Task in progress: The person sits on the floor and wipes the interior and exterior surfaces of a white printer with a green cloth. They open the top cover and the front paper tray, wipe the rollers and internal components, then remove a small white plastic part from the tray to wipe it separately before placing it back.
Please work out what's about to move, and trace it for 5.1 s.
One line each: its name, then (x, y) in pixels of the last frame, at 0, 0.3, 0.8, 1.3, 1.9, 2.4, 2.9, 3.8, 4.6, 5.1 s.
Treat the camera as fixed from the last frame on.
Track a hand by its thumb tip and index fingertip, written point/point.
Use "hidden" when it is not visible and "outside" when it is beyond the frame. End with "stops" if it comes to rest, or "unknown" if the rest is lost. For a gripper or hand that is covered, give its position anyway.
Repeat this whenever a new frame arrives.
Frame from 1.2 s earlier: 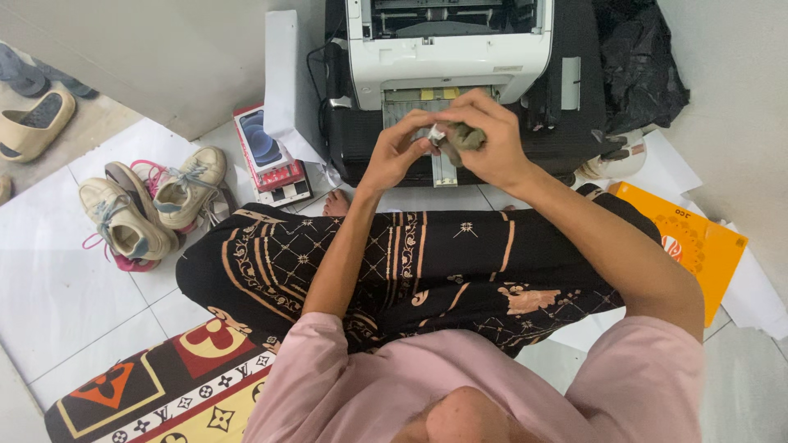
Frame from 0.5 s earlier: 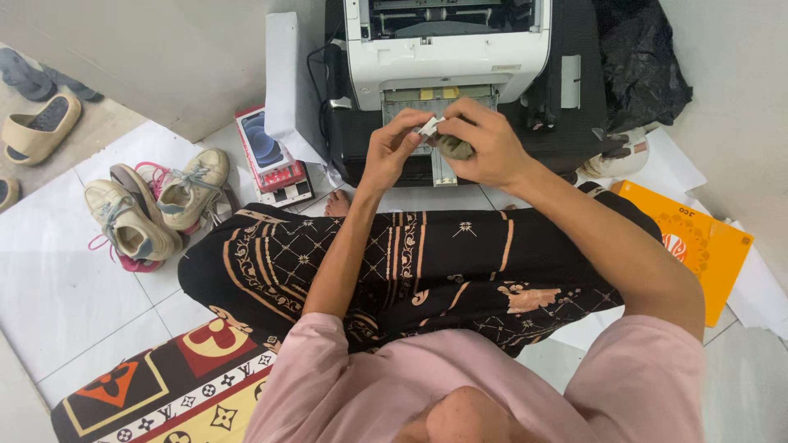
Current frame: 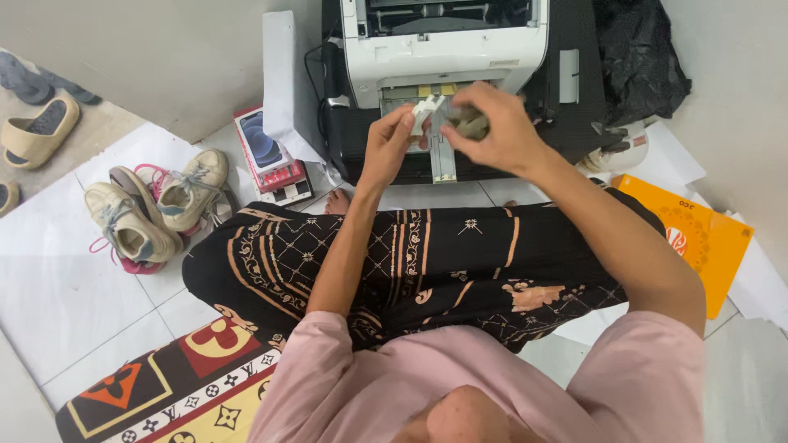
green cloth: (469, 126) (492, 139) (583, 113) (599, 136) (444, 126) (443, 157) (446, 155) (442, 169) (434, 135) (418, 131)
small white plastic part: (426, 112) (452, 118) (571, 73) (567, 90) stops
left hand: (411, 119)/(429, 124) (427, 109)/(442, 127) (451, 119)/(449, 116) (430, 127)/(427, 119) (439, 187)/(432, 173) (433, 182)/(435, 177) (434, 184)/(437, 179) (432, 183)/(424, 175) (385, 129)/(376, 130) (379, 118)/(360, 114)
right hand: (444, 133)/(453, 109) (476, 118)/(472, 108) (589, 77)/(599, 78) (580, 104)/(606, 93) (443, 145)/(438, 121) (457, 159)/(436, 148) (453, 166)/(437, 157) (454, 172)/(439, 169) (443, 145)/(429, 130) (435, 139)/(416, 127)

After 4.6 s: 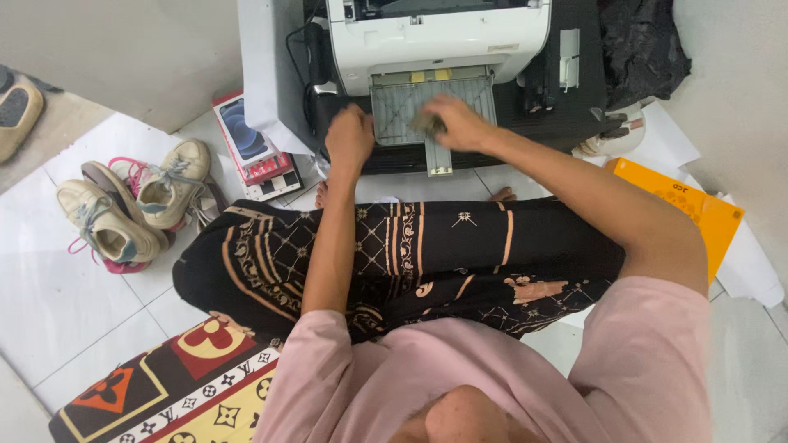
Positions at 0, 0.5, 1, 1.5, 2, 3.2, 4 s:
green cloth: (427, 123) (409, 118) (409, 100) (408, 123) (401, 130) (401, 105) (390, 123)
left hand: (375, 118)/(365, 119) (368, 106)/(347, 103) (371, 105)/(345, 105) (370, 104)/(342, 102) (370, 104)/(343, 102) (369, 105)/(343, 102) (362, 102)/(341, 101)
right hand: (437, 133)/(421, 118) (428, 127)/(408, 115) (420, 120)/(403, 108) (424, 130)/(408, 117) (415, 141)/(398, 133) (419, 129)/(395, 128) (407, 136)/(394, 129)

